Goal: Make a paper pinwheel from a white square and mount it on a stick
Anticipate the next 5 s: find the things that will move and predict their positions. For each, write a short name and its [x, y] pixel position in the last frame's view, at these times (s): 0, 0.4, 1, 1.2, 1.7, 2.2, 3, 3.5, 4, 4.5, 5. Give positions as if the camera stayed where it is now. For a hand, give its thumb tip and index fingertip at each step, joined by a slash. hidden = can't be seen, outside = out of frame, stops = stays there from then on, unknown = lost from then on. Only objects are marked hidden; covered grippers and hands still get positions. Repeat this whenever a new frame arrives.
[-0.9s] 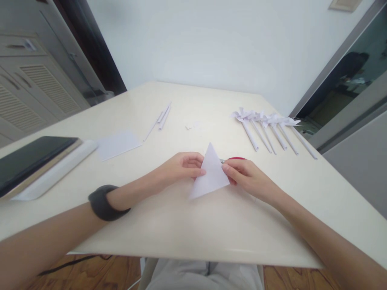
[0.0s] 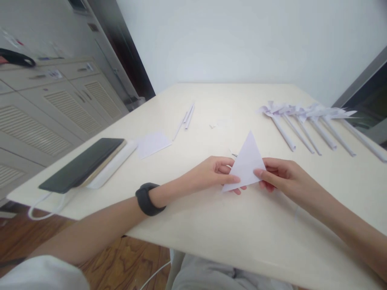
white paper square: [247, 168] [250, 160] [244, 182] [252, 207] [239, 231] [231, 209] [230, 154] [227, 153] [219, 157] [214, 152] [212, 152]
left hand: [243, 179]/[251, 172] [240, 171]/[239, 178] [237, 164]/[234, 165] [246, 183]/[242, 183] [251, 198]/[241, 201] [249, 190]/[244, 185] [233, 152]/[236, 162] [246, 184]/[241, 200] [245, 186]/[237, 203] [240, 182]/[232, 200] [241, 178]/[238, 197]
right hand: [255, 169]/[260, 182] [261, 162]/[265, 171] [260, 183]/[268, 190] [255, 184]/[257, 189] [248, 191]/[255, 201] [250, 182]/[257, 193] [258, 174]/[265, 189] [244, 188]/[256, 201] [246, 188]/[253, 204] [266, 171]/[265, 170] [272, 171]/[272, 172]

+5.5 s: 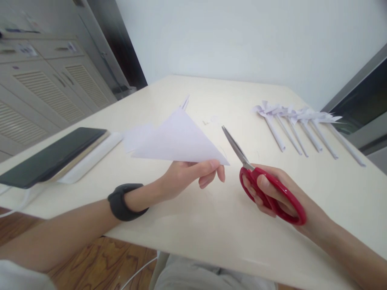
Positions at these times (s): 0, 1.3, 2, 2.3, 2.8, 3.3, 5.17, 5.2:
white paper square: [180, 143] [181, 143] [182, 143] [184, 144] [201, 157] [183, 154] [209, 180] [209, 181]
red-handled scissors: [256, 177] [249, 194] [247, 192] [248, 192] [265, 156] [249, 195] [254, 171] [252, 173]
left hand: [218, 163]/[221, 183] [221, 164]/[225, 181] [223, 161]/[228, 182] [223, 163]/[227, 183] [232, 190]/[222, 213] [226, 174]/[228, 197] [240, 222]/[238, 247] [240, 226]/[239, 254]
right hand: [248, 180]/[260, 193] [244, 197]/[253, 213] [235, 195]/[250, 208] [233, 199]/[248, 210] [259, 161]/[268, 176] [246, 198]/[258, 211] [252, 178]/[266, 182] [252, 179]/[265, 182]

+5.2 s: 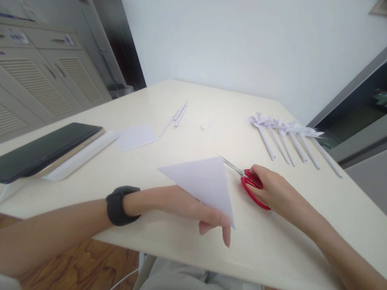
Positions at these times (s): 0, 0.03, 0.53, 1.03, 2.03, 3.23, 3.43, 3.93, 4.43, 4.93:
white paper square: [205, 183] [205, 184] [206, 195] [203, 203] [218, 195] [210, 175] [207, 171] [206, 174] [210, 180] [211, 181]
red-handled scissors: [247, 176] [245, 178] [239, 182] [241, 183] [241, 183] [244, 187] [247, 184] [243, 187] [242, 192] [243, 191]
left hand: [233, 223]/[229, 248] [233, 226]/[230, 255] [227, 238]/[229, 275] [220, 190]/[234, 190] [234, 189]/[233, 188] [222, 167]/[224, 160] [220, 160]/[222, 155] [218, 159]/[221, 155] [224, 167]/[225, 165] [227, 168]/[226, 166]
right hand: [245, 183]/[257, 187] [245, 184]/[256, 188] [244, 188]/[244, 187] [245, 176]/[241, 204] [236, 192]/[241, 205] [238, 195]/[242, 188] [245, 183]/[244, 190] [239, 186]/[239, 197] [230, 189]/[241, 199] [235, 190]/[239, 201]

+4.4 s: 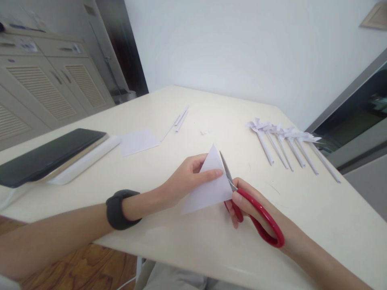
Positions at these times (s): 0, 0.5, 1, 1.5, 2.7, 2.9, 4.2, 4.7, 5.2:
white paper square: [210, 184] [211, 185] [210, 186] [212, 186] [235, 174] [231, 177] [209, 147] [211, 158] [201, 164]
red-handled scissors: [241, 197] [241, 196] [240, 196] [244, 189] [257, 173] [255, 177] [263, 167] [254, 185] [251, 184]
left hand: [223, 172]/[224, 169] [226, 173]/[225, 171] [225, 172]/[225, 171] [226, 173]/[227, 170] [221, 162]/[229, 151] [232, 193]/[239, 183] [227, 176]/[221, 184] [234, 192]/[230, 201] [229, 195]/[226, 208]
right hand: [229, 194]/[239, 204] [233, 195]/[238, 205] [228, 193]/[239, 204] [235, 188]/[241, 200] [246, 187]/[254, 174] [244, 185]/[254, 175] [272, 160]/[256, 184] [235, 200]/[249, 188] [233, 204]/[248, 187]

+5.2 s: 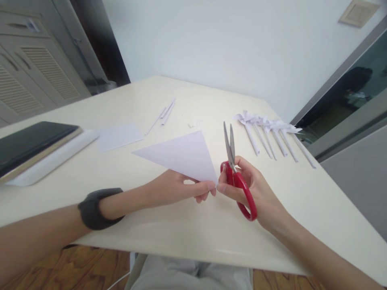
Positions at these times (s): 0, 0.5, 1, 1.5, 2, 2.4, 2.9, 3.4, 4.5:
white paper square: [185, 155] [173, 154] [161, 146] [161, 146] [164, 147] [164, 147] [163, 146] [195, 174] [198, 204]
red-handled scissors: [235, 173] [236, 171] [226, 188] [225, 187] [224, 187] [224, 186] [223, 187] [226, 171] [232, 190]
left hand: [214, 185]/[211, 198] [210, 180]/[207, 193] [203, 165]/[204, 180] [205, 164]/[204, 180] [206, 165]/[205, 181] [205, 165]/[205, 180] [206, 164]/[205, 180] [214, 214]/[215, 231] [202, 256]/[206, 270]
right hand: [217, 193]/[231, 175] [219, 184]/[228, 179] [221, 190]/[227, 197] [217, 190]/[226, 197] [216, 189]/[226, 197] [214, 188]/[226, 198] [214, 192]/[223, 198] [228, 177]/[230, 172] [215, 223]/[214, 226]

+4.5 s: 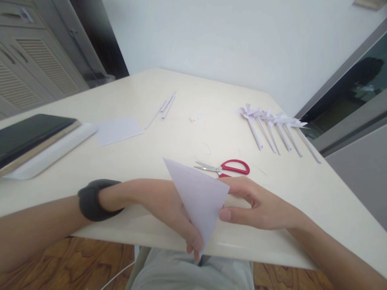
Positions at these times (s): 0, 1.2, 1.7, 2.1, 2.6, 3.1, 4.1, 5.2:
white paper square: [200, 199] [228, 170] [221, 166] [216, 163] [221, 177] [216, 177] [215, 165] [221, 183]
left hand: [205, 251]/[208, 265] [212, 182]/[224, 160] [214, 167]/[219, 167] [216, 176]/[216, 165] [219, 183]/[220, 183] [223, 186]/[224, 177] [222, 182]/[228, 176] [217, 189]/[219, 180]
right hand: [218, 218]/[217, 221] [224, 172]/[224, 174] [224, 178]/[223, 179] [227, 166]/[223, 163] [222, 175]/[227, 175] [234, 170]/[225, 172] [231, 168]/[215, 152] [216, 189]/[219, 176]

